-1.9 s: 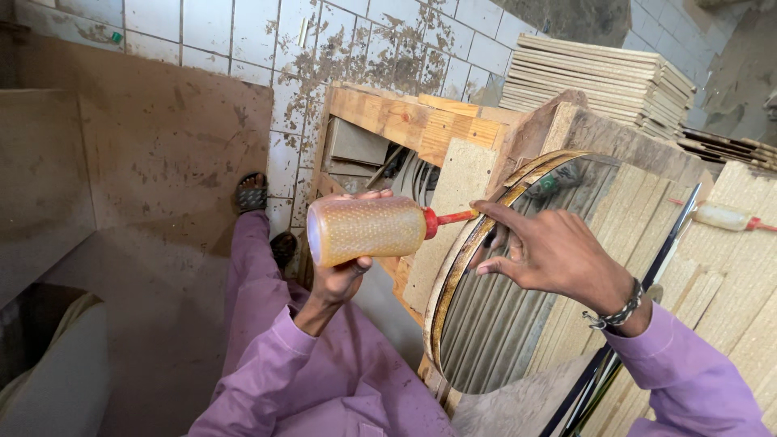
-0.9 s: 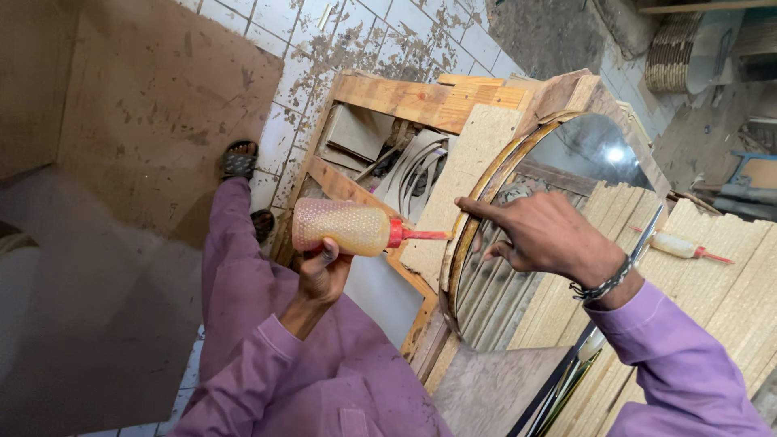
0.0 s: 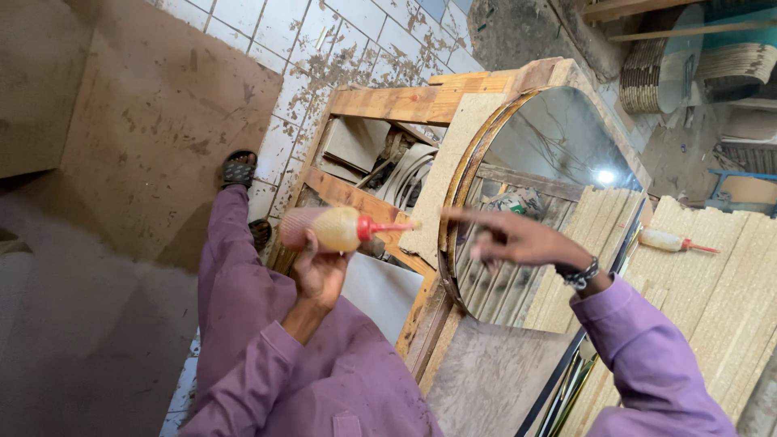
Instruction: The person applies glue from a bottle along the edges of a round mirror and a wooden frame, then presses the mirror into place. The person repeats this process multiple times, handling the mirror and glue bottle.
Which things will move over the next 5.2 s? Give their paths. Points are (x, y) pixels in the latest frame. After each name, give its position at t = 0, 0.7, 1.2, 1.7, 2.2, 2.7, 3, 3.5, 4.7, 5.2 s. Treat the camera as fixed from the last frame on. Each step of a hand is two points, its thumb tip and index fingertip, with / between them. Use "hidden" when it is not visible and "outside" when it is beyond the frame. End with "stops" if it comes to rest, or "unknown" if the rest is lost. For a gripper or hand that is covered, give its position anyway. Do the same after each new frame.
amber glue bottle with red nozzle: (328, 229) (365, 191) (352, 221) (317, 230) (314, 210) (440, 311) (484, 363) (488, 382) stops
arched mirror with wooden backing: (544, 209) (544, 209) (544, 209) (544, 209) (544, 209) (544, 209) (544, 209) (594, 255) (535, 202) (531, 204)
left hand: (309, 233)/(326, 215) (353, 199)/(357, 177) (339, 227)/(350, 208) (299, 230)/(318, 220) (295, 212)/(317, 209) (435, 286)/(442, 301) (412, 255)/(421, 266) (418, 221)/(416, 217) (445, 95)/(449, 102) (436, 136)/(429, 140)
right hand: (467, 252)/(441, 207) (521, 168)/(498, 126) (494, 244)/(448, 220) (521, 192)/(472, 178) (484, 219)/(444, 215) (425, 335)/(490, 316) (478, 361)/(519, 394) (462, 374)/(477, 392) (406, 252)/(405, 247) (408, 260)/(404, 252)

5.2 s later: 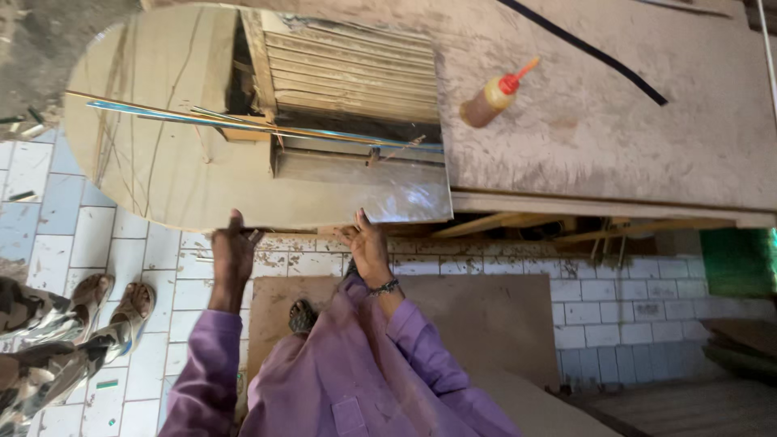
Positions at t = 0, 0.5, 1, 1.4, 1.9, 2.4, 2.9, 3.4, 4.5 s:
amber glue bottle with red nozzle: (489, 102) (489, 102) (332, 166) (125, 404) (105, 405) (130, 409) (180, 383) (225, 351) (291, 352)
arched mirror with wooden backing: (267, 121) (261, 127) (261, 146) stops
left hand: (235, 215)/(243, 212) (328, 235)/(330, 224) (322, 283)/(278, 291) (174, 366)/(113, 423) (144, 379)/(110, 411) (146, 411)/(138, 414) (194, 391)/(179, 376) (240, 356)/(232, 354) (286, 371)/(287, 344)
right hand: (366, 216)/(360, 216) (485, 134)/(543, 107) (354, 174)/(321, 117) (162, 322)/(157, 307) (132, 280)/(88, 256) (116, 250)/(80, 256) (110, 261)/(86, 288) (121, 251)/(81, 296) (234, 250)/(217, 297)

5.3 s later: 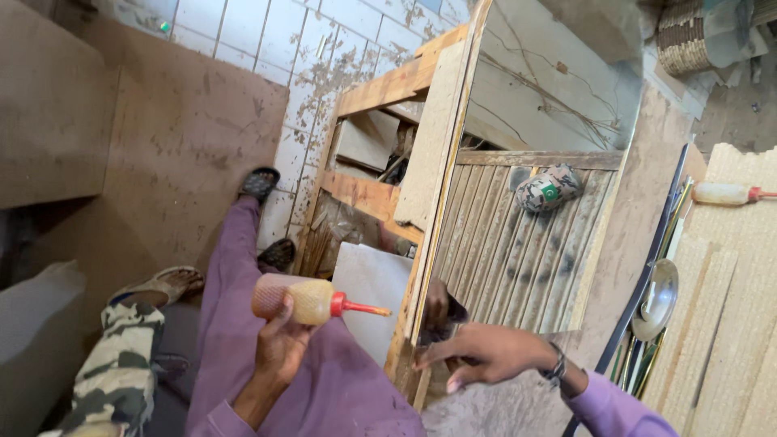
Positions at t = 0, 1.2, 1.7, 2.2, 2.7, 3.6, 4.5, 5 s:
amber glue bottle with red nozzle: (297, 300) (364, 173) (358, 196) (397, 117) (404, 118) (382, 176) (372, 215) (354, 280)
left hand: (290, 299)/(303, 285) (359, 183)/(362, 151) (349, 201)/(354, 180) (420, 136)/(376, 98) (420, 125)/(387, 98) (381, 184)/(372, 155) (367, 224)/(366, 197) (345, 288)/(353, 264)
right hand: (449, 388)/(417, 368) (520, 146)/(470, 118) (508, 174)/(464, 156) (550, 110)/(527, 57) (541, 130)/(504, 87) (559, 154)/(493, 128) (551, 187)/(478, 159) (534, 252)/(462, 220)

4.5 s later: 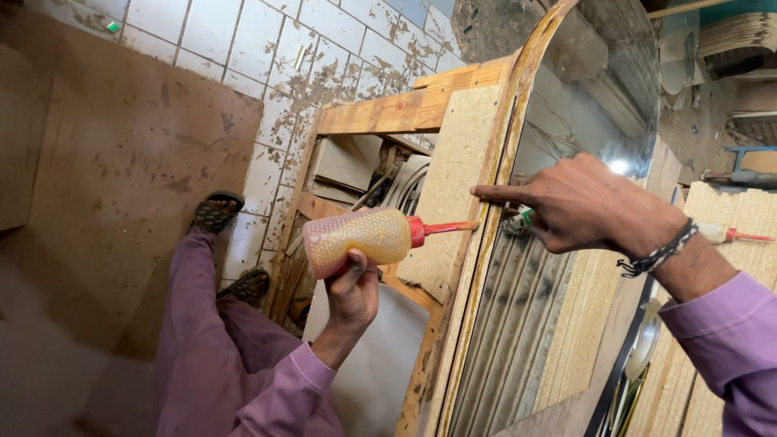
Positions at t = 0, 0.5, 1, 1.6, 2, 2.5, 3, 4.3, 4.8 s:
amber glue bottle with red nozzle: (361, 240) (339, 330) (316, 387) (387, 396) (340, 363) (303, 356) (305, 372) (506, 350) outside
left hand: (356, 251)/(354, 219) (331, 314)/(339, 286) (308, 364)/(314, 321) (375, 347)/(345, 298) (323, 334)/(326, 285) (279, 340)/(288, 308) (278, 349)/(287, 328) (422, 289)/(436, 297) (578, 44)/outside
right hand: (546, 220)/(473, 187) (526, 285)/(454, 248) (492, 384)/(431, 356) (507, 300)/(459, 234) (505, 297)/(447, 254) (477, 327)/(406, 289) (448, 376)/(401, 343) (456, 365)/(549, 336) (517, 395)/outside

